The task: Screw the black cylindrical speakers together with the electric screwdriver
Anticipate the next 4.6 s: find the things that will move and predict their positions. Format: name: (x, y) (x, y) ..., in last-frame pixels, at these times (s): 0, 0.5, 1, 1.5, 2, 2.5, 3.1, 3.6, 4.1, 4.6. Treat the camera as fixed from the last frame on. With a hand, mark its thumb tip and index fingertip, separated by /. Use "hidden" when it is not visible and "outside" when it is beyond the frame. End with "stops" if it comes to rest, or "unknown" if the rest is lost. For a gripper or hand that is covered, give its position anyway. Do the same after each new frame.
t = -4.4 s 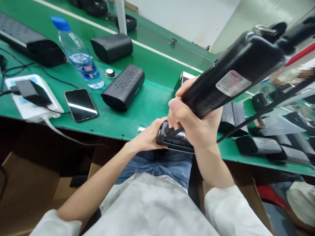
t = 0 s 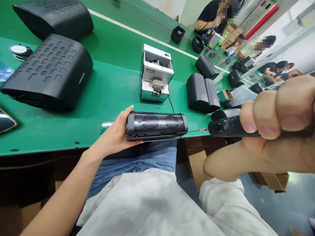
black electric screwdriver: (231, 63) (238, 98) (250, 108) hidden outside outside (313, 112) (293, 103) (270, 108) (259, 109)

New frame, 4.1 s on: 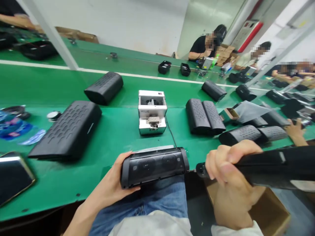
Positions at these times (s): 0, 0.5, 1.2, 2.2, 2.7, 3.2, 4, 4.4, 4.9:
black electric screwdriver: (263, 168) (254, 162) (218, 167) hidden hidden (206, 161) (216, 148) (228, 132) (175, 60)
black cylindrical speaker: (155, 167) (150, 168) (127, 68) (151, 86) stops
black cylindrical speaker: (104, 88) (104, 88) hidden (118, 91) (118, 89) (117, 84) (160, 155) (160, 166) (159, 166)
left hand: (136, 181)/(132, 153) (133, 181)/(128, 148) (126, 83)/(94, 64) (118, 85)/(115, 85) unknown
right hand: (221, 158)/(232, 164) (205, 169)/(219, 162) (216, 160)/(211, 158) unknown

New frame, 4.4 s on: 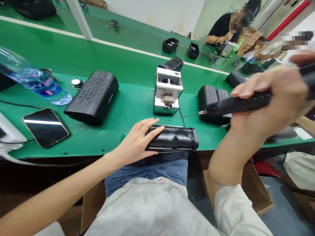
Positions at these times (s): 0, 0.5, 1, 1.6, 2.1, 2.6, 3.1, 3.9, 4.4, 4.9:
black electric screwdriver: (258, 98) (219, 23) (214, 40) outside outside (247, 19) (182, 50) (156, 30) (184, 19) (220, 5)
black cylindrical speaker: (171, 139) (165, 135) (164, 135) (163, 135) (163, 136) (163, 135) (164, 135) (162, 136) (148, 140) (163, 144)
left hand: (156, 149)/(165, 127) (153, 151)/(150, 121) (154, 152)/(148, 119) (154, 151)/(148, 120) (154, 151)/(149, 121) (153, 150)/(149, 121) (154, 152)/(149, 121) (155, 153)/(149, 122) (157, 162)/(156, 128) (159, 159)/(153, 124)
right hand: (251, 63)/(239, 72) (186, 28)/(194, 39) (187, 34)/(196, 39) (128, 17)/(143, 14) outside outside (173, 24)/(176, 23) (141, 23)/(149, 14) unknown

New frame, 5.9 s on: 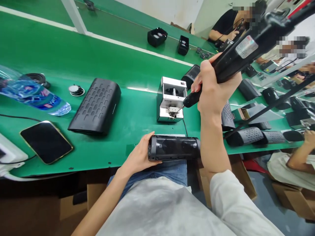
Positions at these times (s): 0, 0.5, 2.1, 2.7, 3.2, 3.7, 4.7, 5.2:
black electric screwdriver: (234, 58) (240, 77) (190, 123) (245, 68) (241, 66) (236, 67) (273, 107) (251, 113)
black cylindrical speaker: (174, 148) (175, 148) (179, 152) (175, 147) (175, 147) (175, 148) (174, 147) (164, 146)
left hand: (159, 160)/(155, 132) (159, 160)/(155, 132) (163, 169)/(157, 134) (160, 160)/(154, 131) (160, 160)/(154, 131) (159, 160)/(154, 132) (159, 159)/(154, 131) (164, 169)/(159, 133)
right hand: (215, 43)/(206, 67) (213, 59)/(214, 78) (168, 114)/(181, 110) (214, 61)/(211, 74) (214, 59)/(208, 73) (219, 54)/(207, 72) (245, 101)/(256, 99) unknown

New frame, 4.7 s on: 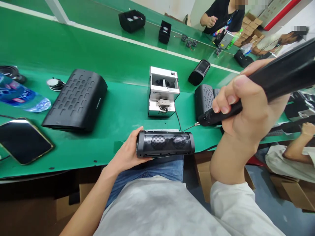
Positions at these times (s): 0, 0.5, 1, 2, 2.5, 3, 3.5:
black electric screwdriver: (266, 84) (240, 96) (222, 105) (235, 49) (226, 51) (236, 47) (217, 38)
black cylindrical speaker: (165, 144) (154, 142) (167, 145) (166, 143) stops
left hand: (149, 156)/(142, 127) (155, 167)/(149, 129) (153, 162)/(145, 130) (151, 158)/(143, 127) stops

